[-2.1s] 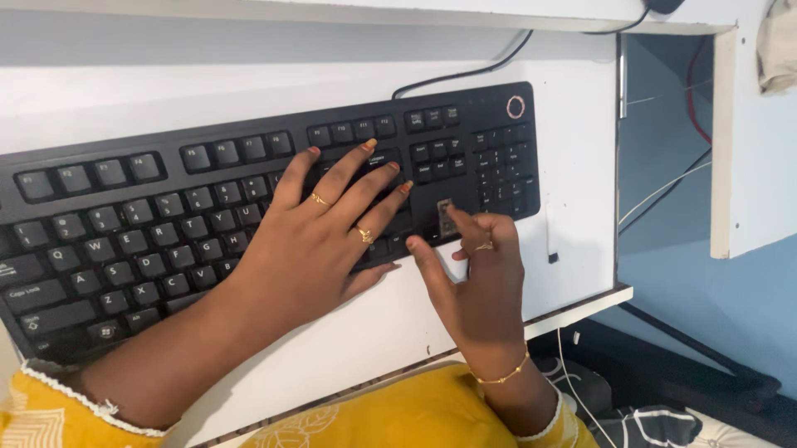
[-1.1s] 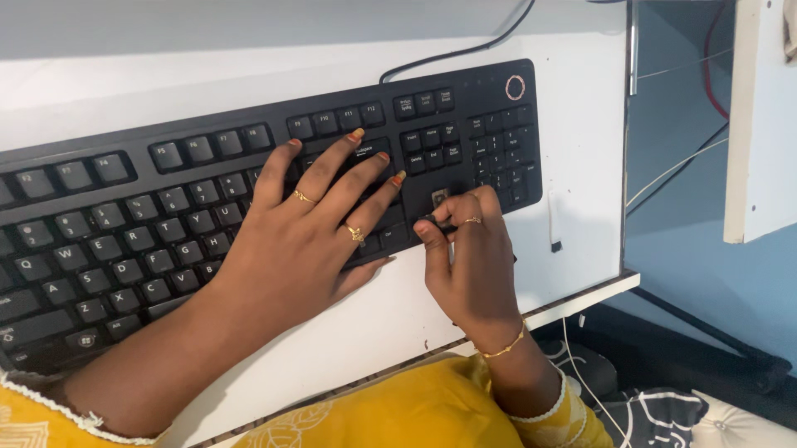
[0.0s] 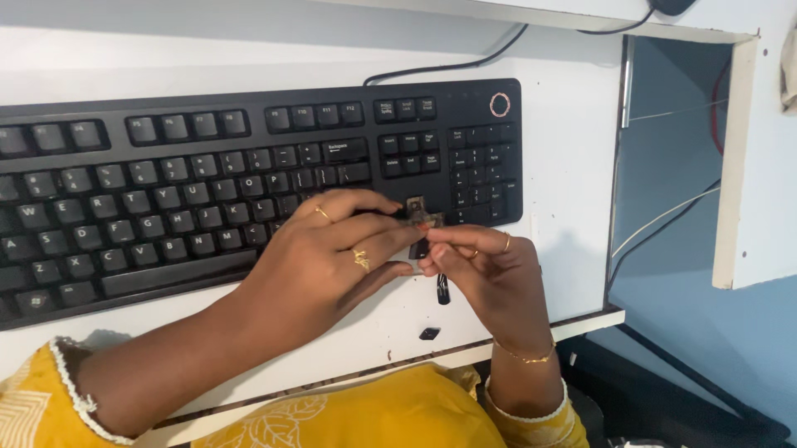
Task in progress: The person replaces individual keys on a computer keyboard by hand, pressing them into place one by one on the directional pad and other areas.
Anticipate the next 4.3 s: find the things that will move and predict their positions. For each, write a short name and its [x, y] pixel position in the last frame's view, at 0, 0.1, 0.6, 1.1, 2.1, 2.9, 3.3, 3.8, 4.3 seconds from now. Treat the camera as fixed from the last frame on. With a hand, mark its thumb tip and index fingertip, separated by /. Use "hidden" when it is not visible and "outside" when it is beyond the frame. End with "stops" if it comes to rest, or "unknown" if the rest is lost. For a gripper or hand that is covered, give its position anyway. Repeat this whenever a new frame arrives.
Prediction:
black keycap: [420, 249] [419, 254] [423, 260] [422, 269] [428, 253] [500, 255] [477, 281] stops
left hand: [406, 279]/[417, 231] [405, 280]/[417, 236] [404, 274]/[422, 245] [403, 277]/[414, 250] [396, 265]/[401, 235] [383, 310]/[380, 287] [405, 367]/[449, 326] [400, 379]/[429, 352] [387, 355]/[406, 329]
right hand: [436, 254]/[431, 234] [441, 260]/[435, 239] [434, 280]/[437, 262] [428, 282]/[434, 251] [411, 273]/[438, 233] [481, 270]/[503, 245] [485, 290]/[503, 263] [442, 371]/[450, 353] [434, 362]/[439, 332]

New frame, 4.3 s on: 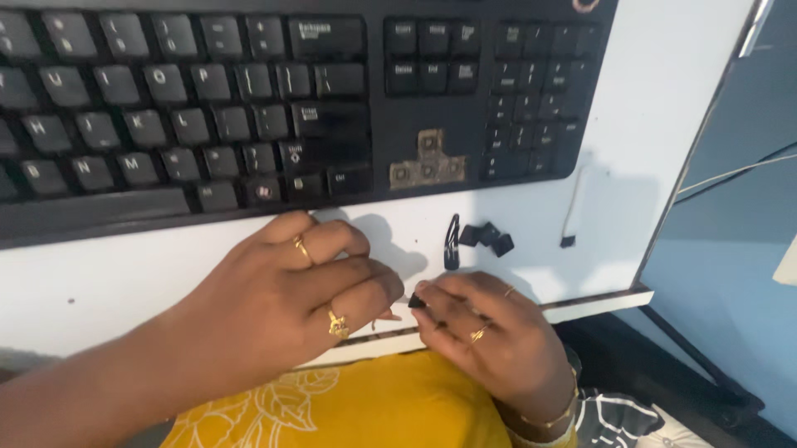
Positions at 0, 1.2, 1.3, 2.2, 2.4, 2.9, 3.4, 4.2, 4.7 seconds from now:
black keycap: [417, 301] [355, 158] [353, 158] [381, 167] stops
black keycap: [502, 245] [502, 245] [502, 245] [502, 245] [502, 245] [502, 245] [502, 245] [440, 169] [439, 167]
left hand: [355, 319]/[384, 291] [344, 320]/[355, 303] [341, 319]/[358, 301] [343, 316]/[369, 291] [343, 317]/[371, 292] [345, 311]/[371, 283] [325, 254]/[339, 245] [369, 265]/[350, 274] [351, 257]/[363, 258]
right hand: [416, 324]/[426, 292] [400, 177]/[381, 151] [404, 172]/[379, 151] [424, 186]/[408, 158] [438, 194]/[428, 161] [405, 190]/[397, 167] [517, 236]/[525, 213] [442, 187]/[445, 152] [442, 188]/[440, 160]

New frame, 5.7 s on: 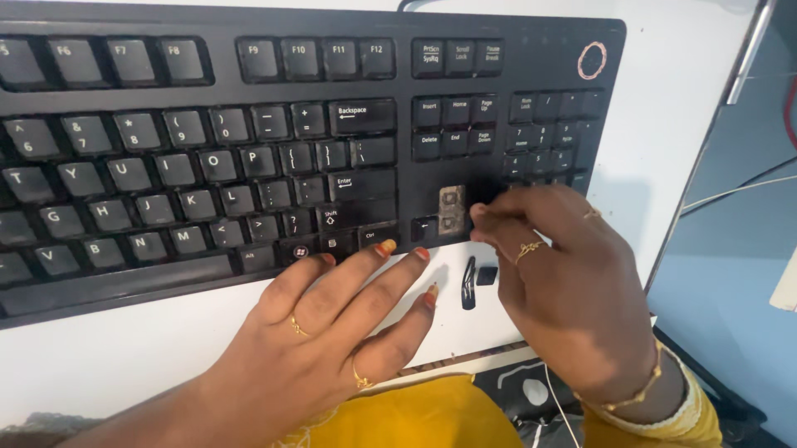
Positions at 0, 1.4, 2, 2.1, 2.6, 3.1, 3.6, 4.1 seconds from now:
black keycap: hidden hidden [532, 294] [536, 299] [509, 353] [493, 338] [459, 334] [451, 335]
black keycap: [487, 275] [487, 275] [487, 275] [487, 275] [487, 275] [487, 275] [481, 282] [508, 270]
left hand: [390, 332]/[420, 304] [396, 320]/[418, 285] [452, 322]/[441, 289] [452, 332]/[461, 293] [496, 375]/[510, 325] [484, 371]/[484, 311] [449, 350]/[456, 311] [448, 354]/[453, 313]
right hand: [492, 241]/[482, 220] [518, 250]/[520, 237] [520, 306]/[533, 278] [538, 302]/[540, 275] [514, 327]/[508, 321] [498, 322]/[501, 303] [500, 301]/[506, 265] [518, 292]/[520, 257]

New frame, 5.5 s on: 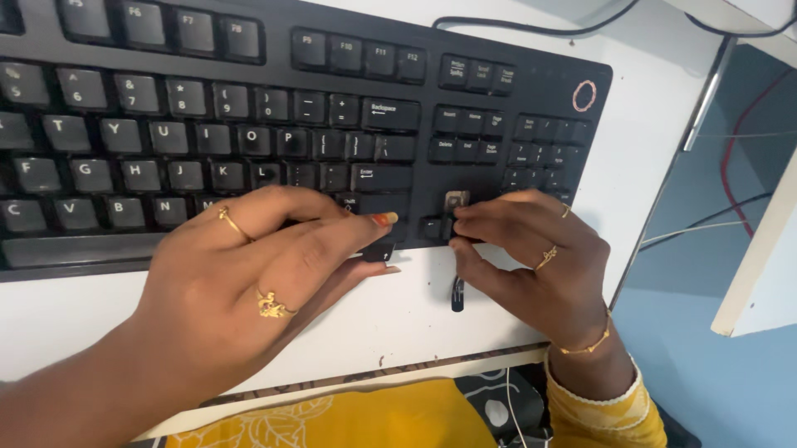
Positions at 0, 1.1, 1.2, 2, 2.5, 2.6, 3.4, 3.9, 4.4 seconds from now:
black keycap: [379, 250] [390, 247] [393, 245] [398, 252] [398, 252] [396, 252] stops
black keycap: [452, 228] hidden hidden hidden [462, 237] [461, 237] [482, 221] [495, 210] [498, 214]
left hand: [386, 275]/[377, 223] [391, 270]/[390, 214] [392, 270]/[387, 218] [393, 278]/[397, 229] stops
right hand: [454, 238]/[469, 226] [471, 255]/[461, 235] [471, 260]/[466, 244] [459, 258]/[458, 220] [430, 265]/[456, 219] [430, 265]/[457, 221] [446, 258]/[461, 238] [488, 234]/[492, 200] [500, 235]/[506, 190]

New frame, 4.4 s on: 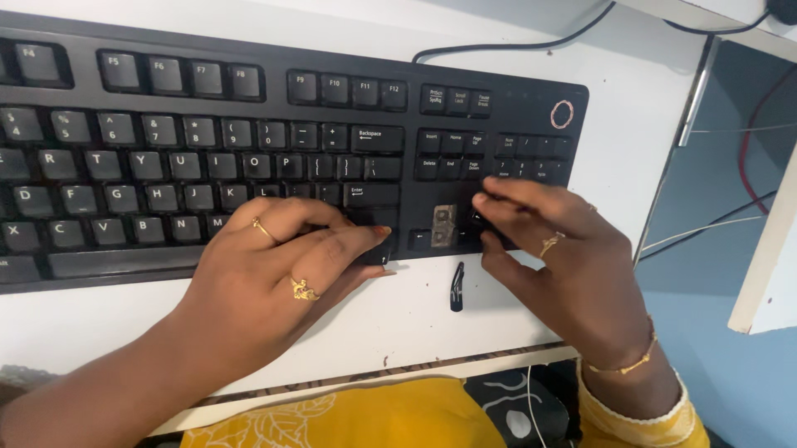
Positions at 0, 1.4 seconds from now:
right hand: [485, 238]/[486, 195] [464, 239]/[438, 220]

